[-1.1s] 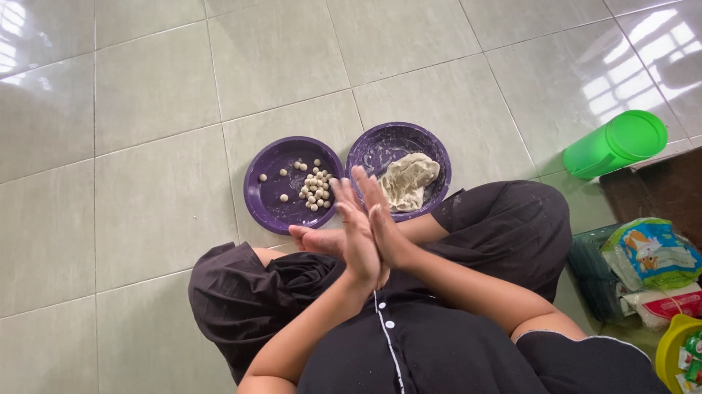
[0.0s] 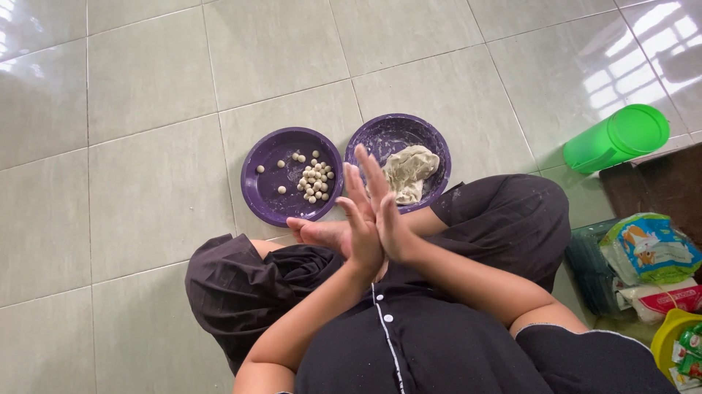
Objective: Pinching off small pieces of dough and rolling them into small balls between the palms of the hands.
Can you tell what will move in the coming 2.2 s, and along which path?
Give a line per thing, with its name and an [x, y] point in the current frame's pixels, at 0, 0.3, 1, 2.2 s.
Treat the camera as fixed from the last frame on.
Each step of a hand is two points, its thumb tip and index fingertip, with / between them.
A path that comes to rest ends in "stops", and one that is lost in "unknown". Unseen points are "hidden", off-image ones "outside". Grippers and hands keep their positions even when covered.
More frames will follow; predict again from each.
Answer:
small dough piece: hidden [387, 225] [375, 230] [371, 230]
left hand: [336, 205]/[346, 165] [348, 209]/[353, 170] [341, 214]/[347, 175] [326, 214]/[333, 166]

